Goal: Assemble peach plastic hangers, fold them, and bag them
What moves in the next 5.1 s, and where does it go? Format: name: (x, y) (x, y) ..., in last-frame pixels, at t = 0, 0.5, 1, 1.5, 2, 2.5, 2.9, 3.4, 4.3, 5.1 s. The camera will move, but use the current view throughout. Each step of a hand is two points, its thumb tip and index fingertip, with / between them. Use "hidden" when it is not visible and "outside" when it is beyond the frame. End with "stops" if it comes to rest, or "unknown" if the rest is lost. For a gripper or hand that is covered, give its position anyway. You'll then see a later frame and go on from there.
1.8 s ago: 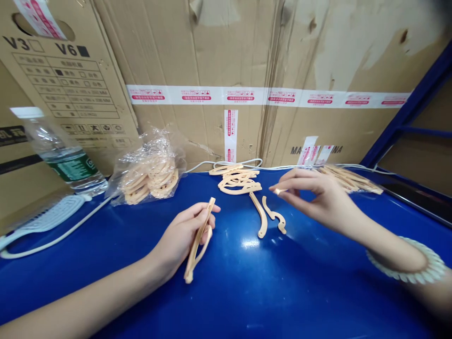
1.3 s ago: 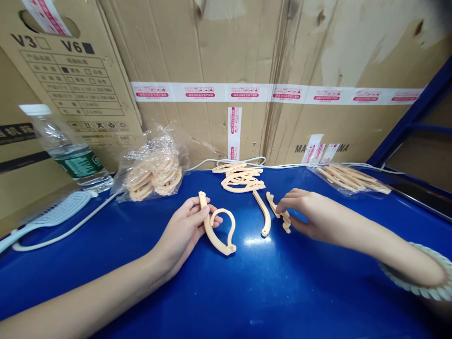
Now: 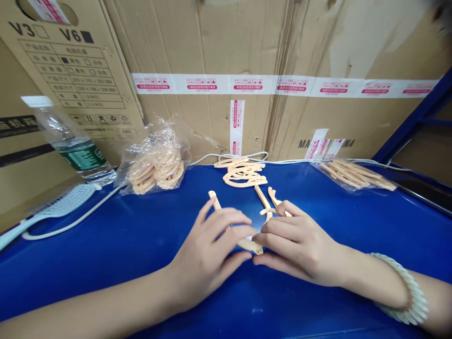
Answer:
peach plastic hanger arm: (232, 230) (226, 235) (224, 236) (217, 230) (221, 211) (218, 204) stops
peach plastic hanger hook: (271, 214) (266, 220) (265, 221) (268, 207) (252, 210) (249, 206) stops
left hand: (243, 246)/(256, 236) (243, 249)/(240, 260) (238, 254)/(238, 265) (230, 248)/(243, 268) (225, 228)/(237, 231) (229, 235)/(234, 229) (228, 235)/(235, 228) (230, 236)/(236, 235) (231, 248)/(233, 254) (236, 256)/(236, 267)
right hand: (256, 258)/(258, 250) (255, 270)/(252, 254) (252, 275)/(253, 259) (258, 233)/(255, 227) (256, 234)/(249, 233) (263, 224)/(256, 211) (275, 220)/(266, 206) (283, 213)/(277, 204) (258, 180)/(243, 167) (254, 174)/(251, 170)

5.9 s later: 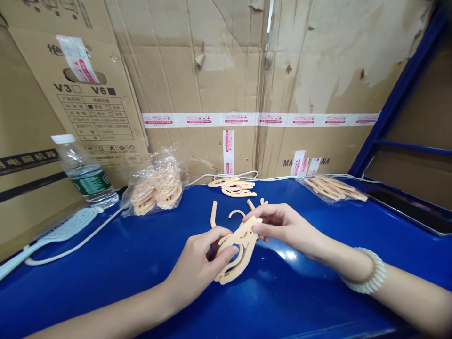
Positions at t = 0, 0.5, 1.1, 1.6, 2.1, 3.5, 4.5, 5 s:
peach folding hanger body: (237, 250) (211, 220) (216, 229) (216, 274) (218, 293) (201, 255) (220, 248) (214, 234)
small peach hanger extension: hidden (256, 239) (269, 194) (271, 233) (284, 266) (269, 213) (262, 212) (262, 212)
peach plastic hanger arm: (244, 262) (237, 256) (232, 252) hidden hidden (228, 261) (248, 234) (269, 221)
peach plastic hanger hook: hidden (227, 231) (229, 245) hidden hidden (221, 254) (236, 239) (236, 225)
left hand: (236, 246)/(235, 247) (214, 222)/(219, 234) (231, 234)/(236, 238) (241, 247)/(243, 248) (238, 257)/(236, 280) (229, 221)/(238, 229) (231, 230)/(235, 245) (225, 225)/(226, 240)
right hand: (248, 229)/(243, 223) (251, 243)/(256, 247) (256, 220)/(263, 215) (247, 241)/(246, 242) (255, 257)/(248, 265) (266, 207)/(256, 195) (245, 268)/(241, 271) (254, 238)/(253, 249)

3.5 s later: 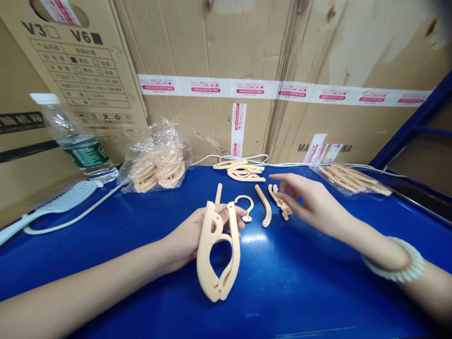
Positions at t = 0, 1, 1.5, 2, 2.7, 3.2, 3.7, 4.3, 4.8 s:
peach folding hanger body: (206, 254) (228, 241) (223, 226) (218, 227) (218, 228) (228, 229) (233, 223) (229, 230) (234, 241)
peach plastic hanger arm: (235, 252) (258, 224) (284, 211) (286, 191) (258, 200) (263, 201) stops
small peach hanger extension: hidden hidden hidden hidden hidden hidden (251, 211) (279, 245) (280, 260)
peach plastic hanger hook: (226, 243) (244, 227) (245, 213) (235, 210) (237, 212) (241, 213) (260, 254) (228, 262) (227, 267)
left hand: (237, 208)/(247, 217) (238, 217)/(242, 233) (233, 212)/(232, 227) (226, 202)/(224, 220) (226, 202)/(224, 222) (239, 222)/(239, 222) (239, 225)/(248, 226) (233, 229)/(245, 218) (229, 238)/(227, 246)
right hand: (279, 194)/(268, 181) (254, 261)/(247, 261) (265, 229)/(261, 240) (276, 201)/(269, 201) (261, 223)/(256, 225) (261, 240)/(243, 230) (264, 233)/(244, 216) (256, 223)/(256, 236) (251, 245)/(256, 259)

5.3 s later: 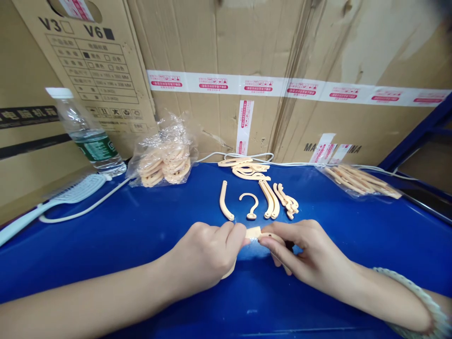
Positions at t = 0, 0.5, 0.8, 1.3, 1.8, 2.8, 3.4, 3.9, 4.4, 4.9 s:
peach folding hanger body: (240, 235) (240, 235) (235, 222) (232, 242) (230, 232) (232, 232) (228, 235) (226, 229) (218, 198) (221, 197)
small peach hanger extension: (275, 239) (275, 240) (287, 195) (289, 199) (291, 198) (291, 198) (291, 198) (291, 198) hidden hidden
peach plastic hanger hook: (232, 267) (231, 272) (228, 259) (255, 237) (248, 218) (276, 233) (276, 223) (268, 257) (271, 202) (252, 200)
left hand: (247, 238)/(234, 250) (243, 235)/(235, 248) (239, 218)/(239, 234) (240, 205)/(237, 216) (238, 200)/(231, 209) (248, 244)/(250, 252) (254, 250)/(246, 263) (248, 248)/(243, 266) (227, 212)/(230, 216) (231, 217)/(240, 209)
right hand: (262, 240)/(271, 261) (265, 244)/(266, 256) (286, 200)/(281, 209) (291, 194)/(283, 199) (268, 250)/(249, 229) (261, 263)/(258, 251) (258, 259)/(266, 254) (256, 266)/(258, 265) (264, 223)/(257, 219) (254, 216)/(248, 212)

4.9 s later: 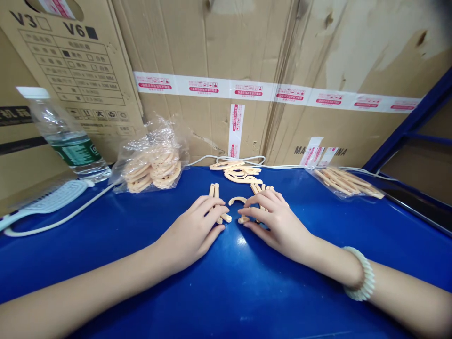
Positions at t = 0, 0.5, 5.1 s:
left hand: (222, 223)/(231, 215) (224, 226)/(230, 225) (231, 246)/(239, 248)
right hand: (245, 221)/(239, 217) (261, 218)/(259, 216) unknown

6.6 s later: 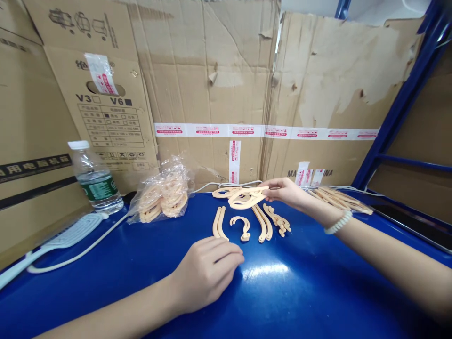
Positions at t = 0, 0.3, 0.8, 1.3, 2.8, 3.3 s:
peach folding hanger body: (247, 199) (252, 243) (243, 240) (238, 243) (232, 307) (228, 307)
small peach hanger extension: hidden hidden (262, 248) (268, 203) (301, 283) (308, 328)
left hand: (234, 260)/(246, 260) (237, 249)/(236, 236) (232, 237)/(233, 254) (223, 228)/(226, 244) (252, 270)/(246, 289) (250, 265)/(240, 287)
right hand: (260, 193)/(256, 191) (264, 226)/(260, 222) (263, 247)/(258, 243) (274, 220)/(276, 226) (275, 269)/(260, 281) (280, 288)/(267, 300)

